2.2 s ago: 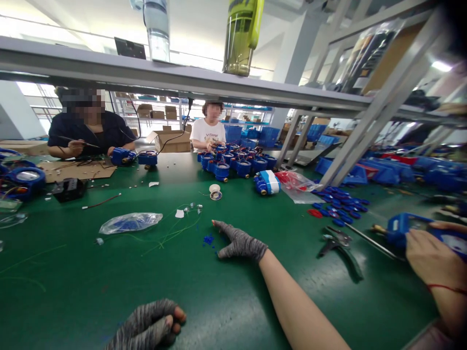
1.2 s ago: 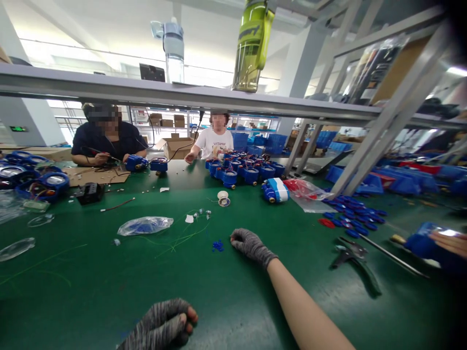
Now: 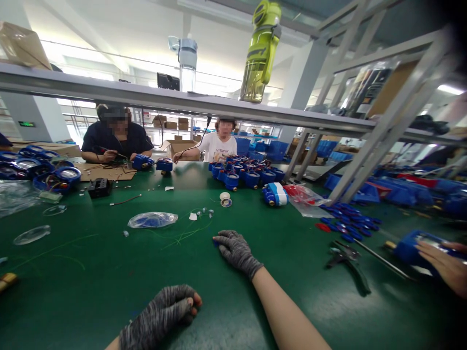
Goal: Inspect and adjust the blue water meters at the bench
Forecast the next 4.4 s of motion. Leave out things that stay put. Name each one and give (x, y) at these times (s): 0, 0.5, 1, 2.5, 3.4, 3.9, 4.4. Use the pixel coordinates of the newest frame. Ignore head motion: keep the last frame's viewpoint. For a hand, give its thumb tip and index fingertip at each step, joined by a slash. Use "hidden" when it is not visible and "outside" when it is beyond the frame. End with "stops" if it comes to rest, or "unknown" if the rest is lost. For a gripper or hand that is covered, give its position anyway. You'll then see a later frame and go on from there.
right hand: (221, 247)/(215, 239) (223, 244)/(217, 239) (216, 237)/(216, 237) (234, 236)/(230, 233) (227, 242)/(220, 230) (227, 239)/(222, 229) (232, 239)/(225, 233)

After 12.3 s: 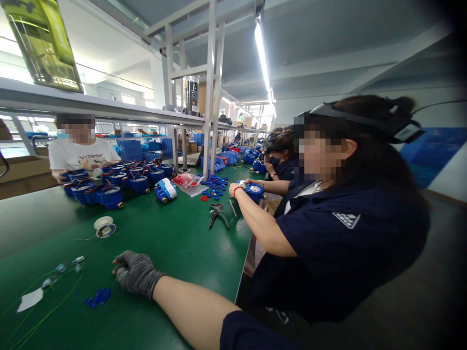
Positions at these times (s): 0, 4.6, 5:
blue water meter with white dial and brass fitting: (252, 191) (179, 243) (142, 322)
right hand: (119, 272)/(114, 260) (183, 233)/(184, 236) (125, 317)/(118, 304)

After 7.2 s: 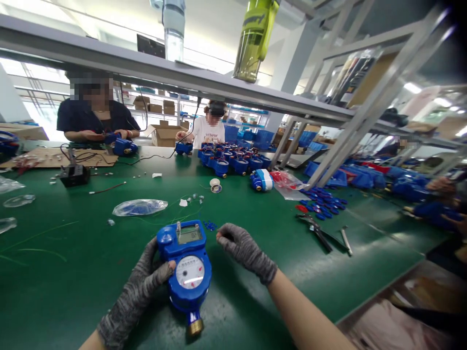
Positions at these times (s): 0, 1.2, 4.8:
right hand: (220, 237)/(219, 237) (213, 256)/(207, 252) (165, 261)/(168, 260)

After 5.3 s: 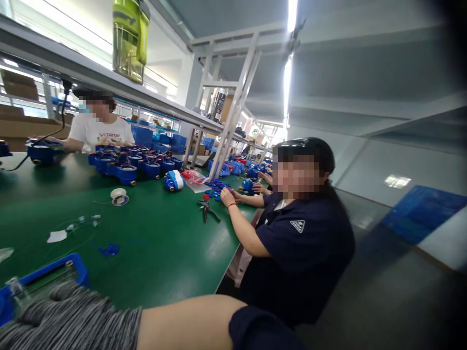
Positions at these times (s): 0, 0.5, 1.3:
blue water meter with white dial and brass fitting: (44, 336) (56, 324) (43, 333)

